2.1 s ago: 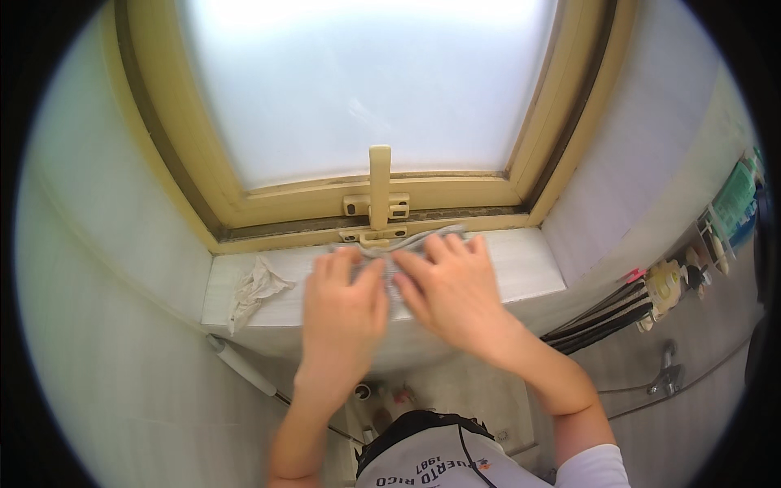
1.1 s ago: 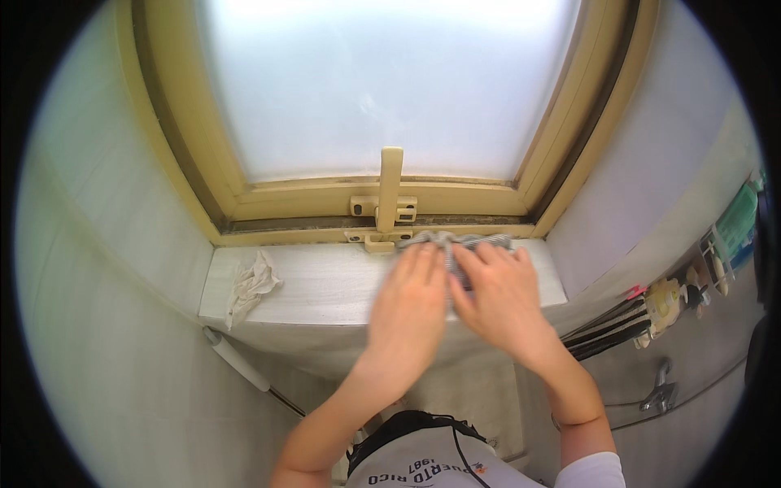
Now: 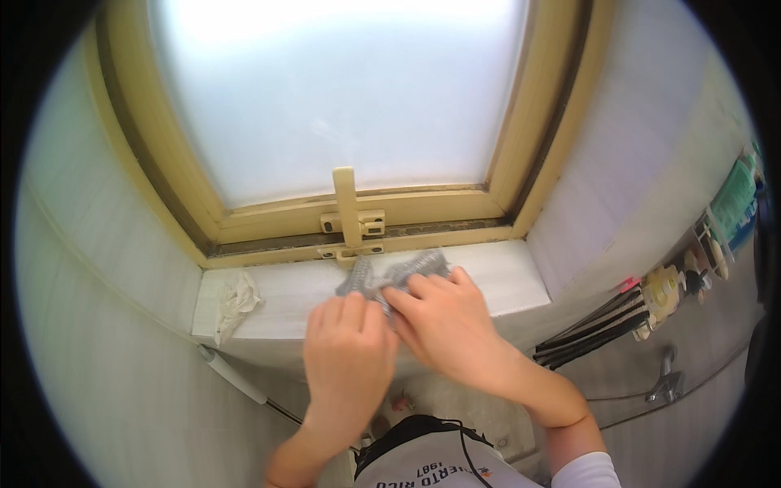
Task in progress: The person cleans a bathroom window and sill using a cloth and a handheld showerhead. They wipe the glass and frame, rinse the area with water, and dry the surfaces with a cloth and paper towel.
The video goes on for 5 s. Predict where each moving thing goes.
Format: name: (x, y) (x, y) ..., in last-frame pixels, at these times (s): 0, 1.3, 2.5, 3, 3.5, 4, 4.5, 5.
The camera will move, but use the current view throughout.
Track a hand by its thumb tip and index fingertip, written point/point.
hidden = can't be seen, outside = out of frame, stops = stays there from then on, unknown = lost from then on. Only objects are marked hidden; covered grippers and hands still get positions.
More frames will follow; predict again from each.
grey cleaning cloth: (388, 278) (452, 253) (454, 249) (453, 250) (449, 249) (475, 260) (467, 281) (509, 276)
frosted window with tan frame: (344, 100) (344, 100) (346, 84) (346, 87) (342, 83) (349, 90) (344, 90) (344, 74)
cream window lever handle: (348, 205) (348, 205) (341, 196) (365, 194) (338, 196) (356, 207) (335, 198) (359, 206)
left hand: (375, 331)/(370, 322) (451, 320)/(459, 298) (357, 182)/(359, 198) (382, 179)/(373, 187) (357, 163)/(354, 188) (379, 181)/(367, 210) (355, 163)/(354, 189) (383, 179)/(370, 207)
right hand: (398, 313)/(392, 296) (479, 235)/(480, 233) (484, 238)/(482, 229) (481, 240)/(479, 229) (477, 239)/(478, 228) (510, 264)/(514, 256) (481, 282)/(489, 284) (521, 274)/(523, 278)

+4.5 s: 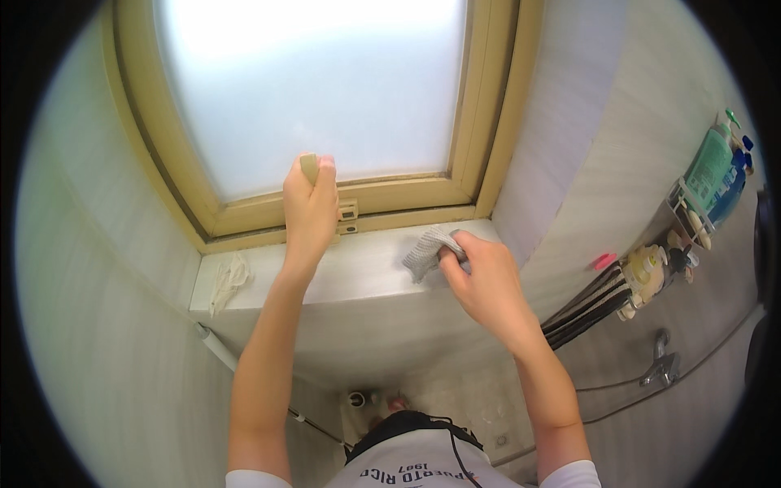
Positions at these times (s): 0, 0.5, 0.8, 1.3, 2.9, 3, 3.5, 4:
grey cleaning cloth: (432, 255) (472, 250) (489, 249) (359, 163) (407, 190) (432, 184) (468, 195) (453, 191)
frosted window with tan frame: (320, 95) (318, 82) (323, 92) (318, 79) stops
cream window lever handle: (312, 185) (332, 192) (367, 231) (349, 225) stops
left hand: (327, 154)/(327, 176) (350, 166)/(341, 191) (416, 243)/(390, 238) (339, 307)/(343, 301) (291, 312)/(297, 311) (307, 290)/(312, 280) (429, 186)/(436, 177) (432, 174)/(441, 172)
right hand: (445, 255)/(453, 258) (483, 247)/(487, 252) (498, 241)/(492, 253) (339, 193)/(336, 178) (371, 192)/(373, 194) (396, 188)/(401, 192) (491, 263)/(492, 248) (516, 308)/(516, 296)

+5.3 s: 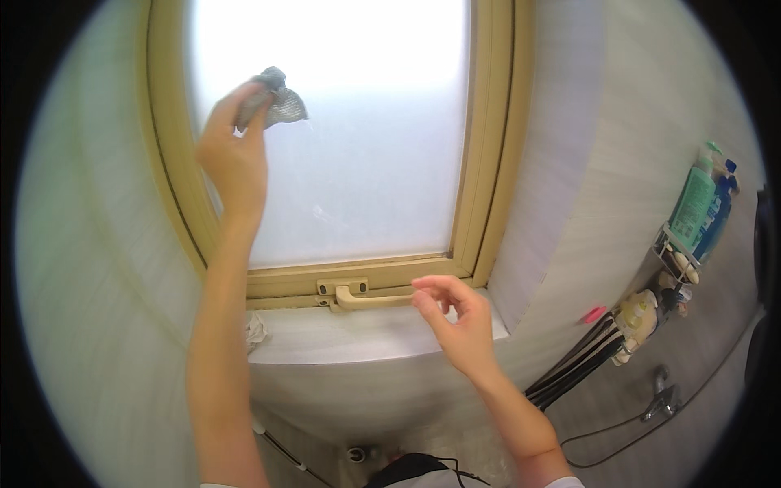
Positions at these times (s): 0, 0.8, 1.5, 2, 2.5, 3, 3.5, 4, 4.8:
grey cleaning cloth: (273, 100) (298, 166) (320, 218) (233, 141) (216, 73) (297, 30) (372, 33) (449, 48) (495, 35)
left hand: (279, 111)/(274, 102) (364, 78)/(375, 65) (302, 210)/(313, 203) (219, 157)/(225, 133) (202, 83)/(209, 54) (263, 45)/(285, 15) outside (428, 43)/(456, 33) (493, 23)/(503, 6)
right hand: (417, 298)/(415, 284) (477, 352)/(473, 346) (445, 375)/(439, 368) (418, 379)/(412, 373) (434, 376)/(427, 368) (424, 316)/(417, 308) (489, 356)/(486, 347) (493, 375)/(490, 364) (489, 382)/(488, 371)

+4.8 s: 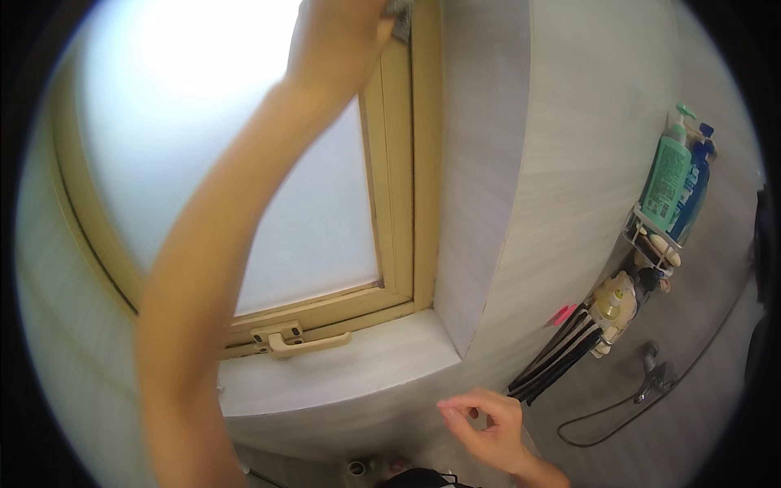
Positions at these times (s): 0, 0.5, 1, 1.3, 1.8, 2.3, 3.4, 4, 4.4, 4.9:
grey cleaning cloth: (399, 18) (414, 17) (336, 84) (311, 39) (111, 108) (104, 88) (113, 110) (106, 91) (146, 262) (164, 288)
left hand: (393, 6)/outside (390, 13)/outside (312, 92)/(336, 72) (287, 47)/(308, 35) (102, 141)/(107, 102) (89, 110)/(93, 83) (250, 342)/(256, 333) (242, 348)/(245, 338) (261, 358)/(262, 348) (271, 362)/(272, 354)
right hand: (445, 412)/(441, 403) (459, 412)/(456, 403) (450, 408)/(445, 402) (445, 395)/(440, 387) (416, 397)/(410, 390) (345, 406)/(338, 402) (93, 76)/(105, 74) (114, 77)/(113, 77) (159, 250)/(151, 246) (177, 275)/(167, 274)

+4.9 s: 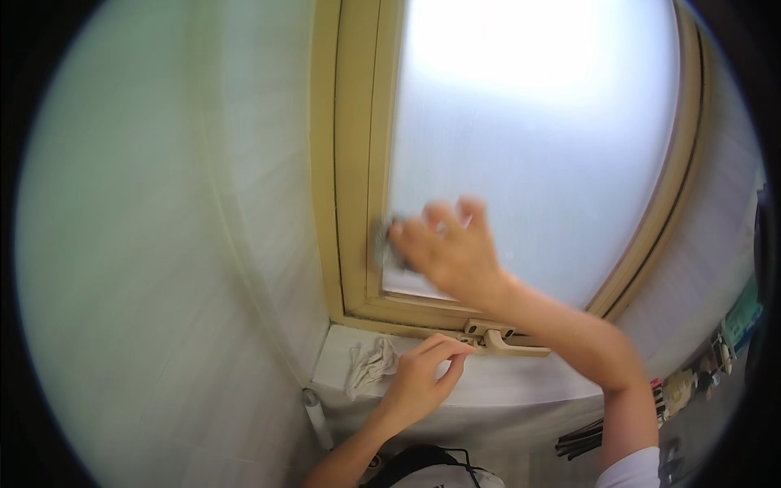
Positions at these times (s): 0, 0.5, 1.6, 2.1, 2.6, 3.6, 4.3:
grey cleaning cloth: (388, 244) (356, 272) (266, 116) (285, 257) (287, 261) (298, 175) (380, 293)
crumpled white paper towel: (369, 365) (369, 365) (369, 365) (369, 365) (369, 365) (369, 365) (351, 346)
left hand: (462, 358)/(470, 350) (462, 363)/(468, 354) (425, 393)/(439, 390) (418, 386)/(435, 382) (418, 379)/(432, 376) (392, 435)/(405, 430) (342, 361)/(339, 346)
right hand: (415, 237)/(407, 232) (378, 272)/(368, 261) (292, 118)/(308, 129) (306, 232)/(306, 220) (306, 226)/(303, 213) (325, 149)/(324, 134) (401, 278)/(398, 267)

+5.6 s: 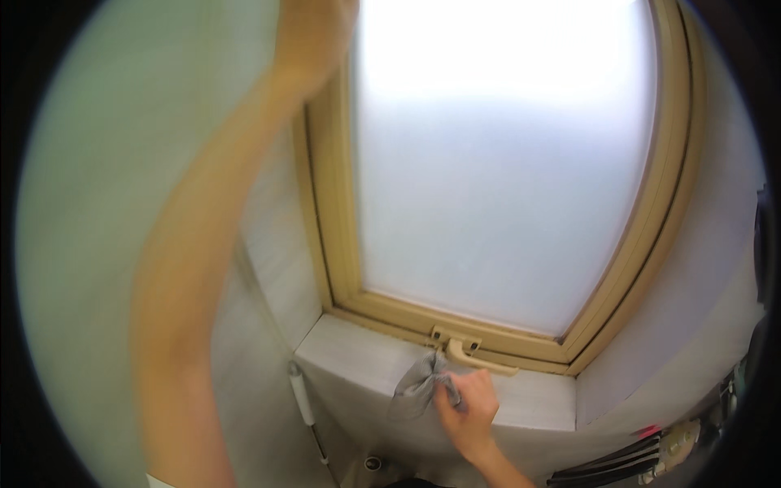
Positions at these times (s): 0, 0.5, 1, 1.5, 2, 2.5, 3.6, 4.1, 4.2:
grey cleaning cloth: (422, 383) (426, 401) (462, 422) (506, 424) (457, 442) (394, 329) (380, 322) (352, 312) (364, 308)
crumpled white paper towel: hidden (469, 245) (541, 268) (628, 97) (467, 317) (363, 327) (339, 338) (335, 348) (329, 347)
left hand: outside (456, 280)/(487, 244) (514, 280)/(551, 269) (633, 98)/(642, 60) (437, 312)/(462, 314) (352, 338)/(362, 329) (335, 347)/(343, 337) (333, 353)/(338, 347) (329, 352)/(335, 346)
right hand: (440, 385)/(445, 375) (443, 400)/(450, 392) (475, 428)/(486, 417) (513, 432)/(528, 424) (473, 447)/(483, 437) (406, 311)/(409, 313) (389, 309)/(389, 308) (366, 302)/(365, 303) (387, 308)/(385, 308)

